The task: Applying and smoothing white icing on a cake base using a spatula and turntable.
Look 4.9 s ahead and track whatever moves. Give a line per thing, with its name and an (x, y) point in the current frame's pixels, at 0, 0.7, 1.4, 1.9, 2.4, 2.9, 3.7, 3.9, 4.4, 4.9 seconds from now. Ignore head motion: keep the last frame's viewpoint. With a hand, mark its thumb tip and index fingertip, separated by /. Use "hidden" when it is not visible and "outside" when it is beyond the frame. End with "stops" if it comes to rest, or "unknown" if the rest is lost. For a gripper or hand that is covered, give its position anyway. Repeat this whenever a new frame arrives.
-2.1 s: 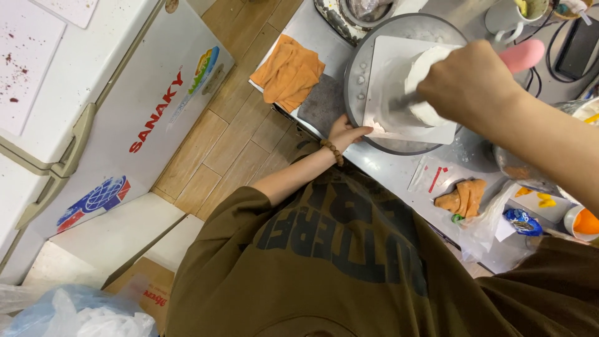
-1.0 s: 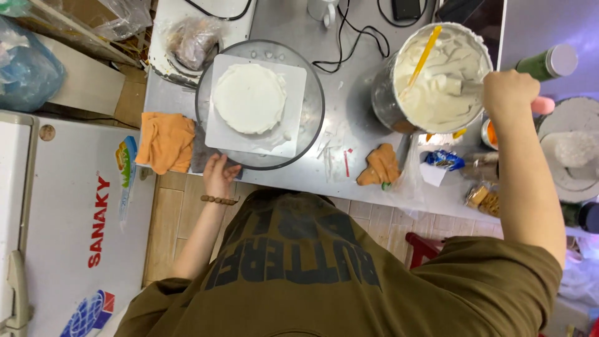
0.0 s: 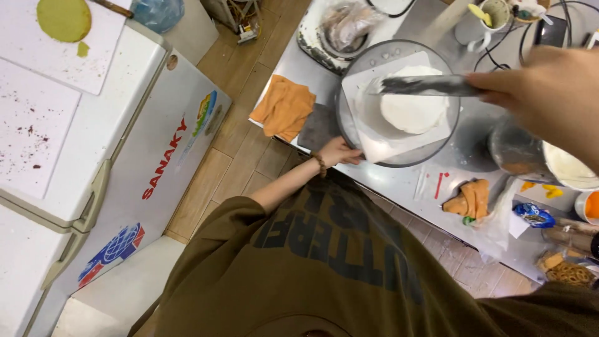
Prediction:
pink-handled icing spatula: hidden (408, 94) (424, 86) (422, 95) (426, 58) (418, 75) (397, 75) (396, 86) (408, 66) (425, 83)
round metal turntable: (399, 103) (396, 109) (392, 103) (392, 106) (390, 102) (388, 102) (390, 100) (390, 99) (390, 101) (384, 99)
white iced cake on square board: (410, 100) (414, 111) (408, 101) (405, 101) (408, 107) (403, 116) (395, 92) (393, 82) (401, 80) (411, 85)
left hand: (358, 149)/(359, 142) (354, 150)/(355, 155) (319, 104)/(328, 104) (320, 110)/(337, 121) (336, 129)/(356, 147) (359, 158)/(356, 142) (351, 125)/(330, 105) (356, 141)/(349, 127) (343, 114)/(331, 106) (353, 115)/(345, 113)

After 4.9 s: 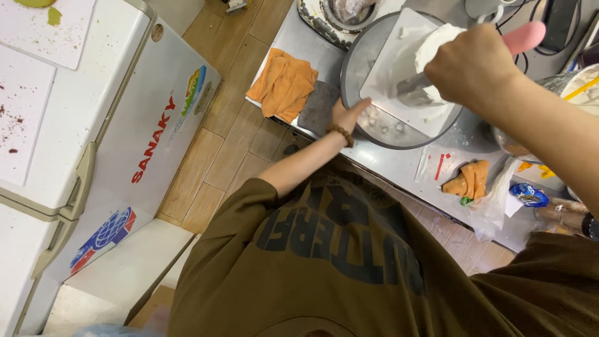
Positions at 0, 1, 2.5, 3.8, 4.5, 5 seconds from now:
pink-handled icing spatula: (463, 64) (460, 87) (468, 84) (577, 160) (417, 172) (396, 136)
round metal turntable: (402, 81) (407, 78) (396, 82) (398, 78) (390, 64) (391, 66)
white iced cake on square board: (432, 66) (431, 82) (414, 56) (413, 46) (407, 31) (414, 46)
left hand: (373, 99)/(362, 95) (374, 120)/(365, 110) (315, 80)/(346, 91) (352, 109)/(353, 106) (336, 91)/(336, 92) (310, 77)/(316, 75)
right hand: (455, 73)/(461, 78) (453, 92)/(455, 97) (468, 93)/(469, 96) (556, 179)/outside (411, 182)/(434, 170) (406, 147)/(423, 136)

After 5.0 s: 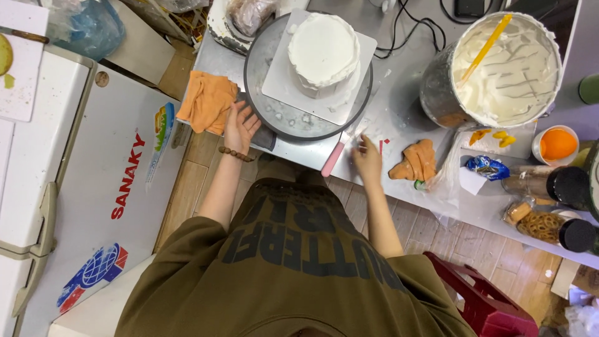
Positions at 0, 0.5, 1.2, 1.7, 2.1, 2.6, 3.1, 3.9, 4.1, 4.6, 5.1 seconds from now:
white iced cake on square board: (323, 54) (321, 55) (323, 56) (326, 56) (312, 47) (304, 64) (321, 55) (295, 41) (299, 43) (316, 39) (318, 39)
clear plastic scraper with red strip: (374, 150) (371, 154) (390, 109) (373, 82) (347, 87) (336, 97) (346, 99) (454, 95) (455, 115) (562, 130) (585, 125)
left hand: (230, 103)/(244, 99) (232, 104)/(249, 100) (224, 93)/(238, 88) (232, 93)/(249, 91) (230, 104)/(255, 105) (213, 107)/(246, 99) (218, 109)/(257, 103) (228, 109)/(259, 101) (231, 107)/(263, 100) (222, 106)/(253, 91) (222, 105)/(252, 91)
right hand: (353, 149)/(367, 135) (363, 154)/(385, 154) (400, 114)/(398, 112) (381, 67)/(385, 70) (352, 73)/(357, 75) (343, 86)/(349, 84) (354, 91)/(358, 91) (457, 106)/(460, 87) (443, 127)/(443, 109) (558, 138)/(565, 140) (581, 138)/(592, 132)

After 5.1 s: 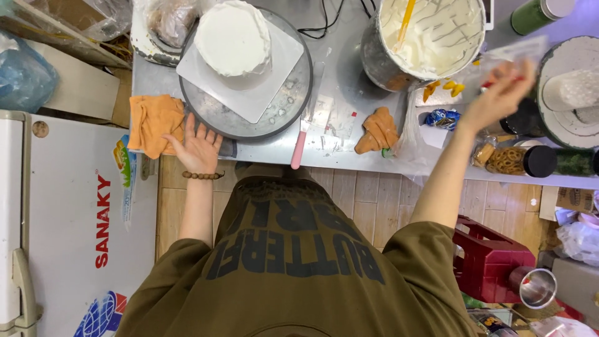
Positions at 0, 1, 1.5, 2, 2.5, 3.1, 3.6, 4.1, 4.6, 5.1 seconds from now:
clear plastic scraper with red strip: (513, 60) (471, 63) (458, 135) (440, 201) (428, 201) (426, 177) (420, 198) (430, 182) (460, 180) (406, 173)
small orange cloth: (377, 131) (377, 131) (377, 131) (387, 123) (404, 131) (397, 179) (385, 207) (411, 190) (376, 185) (388, 147)
left hand: (161, 135)/(193, 111) (160, 134)/(191, 110) (220, 130)/(238, 129) (392, 138)/(396, 133) (421, 108)/(425, 113) (428, 181)/(410, 154) (406, 209)/(393, 203) (425, 211)/(413, 202) (387, 189)/(379, 190) (392, 140)/(398, 134)
right hand: (515, 73)/(523, 64) (489, 58)/(490, 61) (471, 125)/(466, 133) (447, 205)/(452, 203) (450, 190)/(446, 194) (434, 167)/(439, 178) (422, 194)/(426, 199) (462, 185)/(441, 190) (520, 189)/(494, 190) (425, 153)/(426, 161)

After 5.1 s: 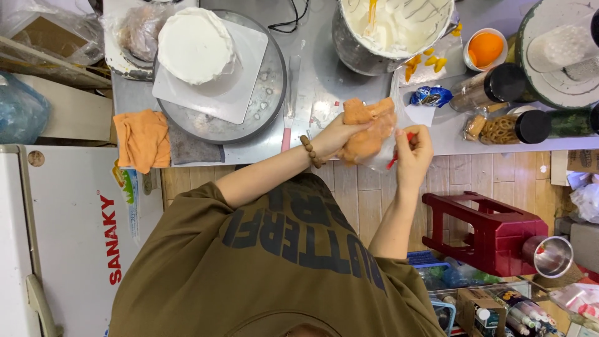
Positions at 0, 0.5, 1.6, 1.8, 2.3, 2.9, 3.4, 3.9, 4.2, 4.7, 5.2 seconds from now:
clear plastic scraper with red strip: (386, 152) (435, 144) (339, 153) (359, 151) (415, 142) (368, 153) (365, 185) (375, 192) (361, 189) (424, 136) (420, 118)
small orange cloth: (367, 129) (376, 140) (344, 95) (349, 109) (356, 123) (359, 134) (369, 127) (358, 136) (343, 163) (375, 126) (370, 165)
left hand: (367, 121)/(375, 114) (372, 137)/(391, 136) (309, 74)/(347, 68) (320, 83)/(367, 91) (354, 131)/(365, 112) (356, 136)/(367, 133) (359, 138)/(375, 118) (365, 160)/(379, 127) (358, 148)/(359, 132) (349, 118)/(364, 104) (361, 177)/(379, 163)
right hand: (401, 129)/(404, 137) (450, 138)/(452, 135) (343, 144)/(336, 132) (371, 126)/(360, 122) (447, 129)/(385, 124) (397, 132)/(370, 128) (359, 158)/(361, 141) (360, 176)/(351, 152) (350, 175)/(355, 152) (455, 129)/(430, 140) (467, 123)/(451, 111)

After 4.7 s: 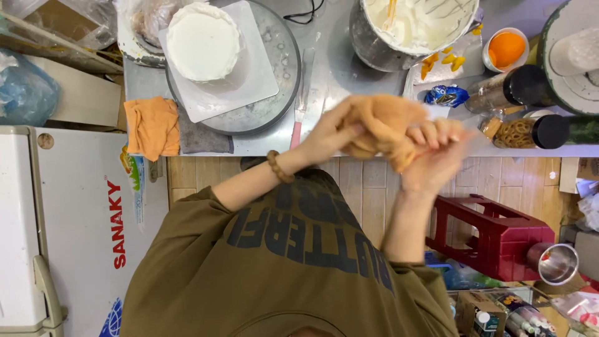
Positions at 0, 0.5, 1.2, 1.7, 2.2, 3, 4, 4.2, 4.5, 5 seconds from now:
round metal turntable: (233, 69) (233, 69) (233, 69) (233, 69) (227, 82) (213, 74) (218, 65) stops
white iced cake on square board: (204, 46) (204, 46) (204, 46) (204, 46) (205, 56) (194, 47) (214, 65) (220, 64) (223, 55) (217, 39)
clear plastic scraper with red strip: (438, 140) (434, 121) (406, 180) (362, 141) (267, 52) (231, 81) (251, 88) (248, 90) (245, 88) (235, 84)
small orange cloth: (386, 126) (378, 166) (378, 147) (369, 117) stops
left hand: (362, 119)/(377, 105) (370, 179)/(389, 165) (391, 101)/(398, 83) (309, 150)/(312, 144) (160, 132)/(186, 123) (146, 116)/(172, 113) (118, 100)/(170, 98) (126, 99)/(183, 99) (142, 107)/(199, 111) (135, 108)/(190, 109)
right hand: (471, 134)/(444, 144) (482, 129)/(467, 115) (438, 172)/(425, 165) (363, 145)/(365, 128) (273, 67)/(277, 38) (224, 93)/(221, 82) (253, 104)/(254, 92) (245, 103)/(244, 92) (241, 104)/(240, 91) (231, 101)/(232, 89)

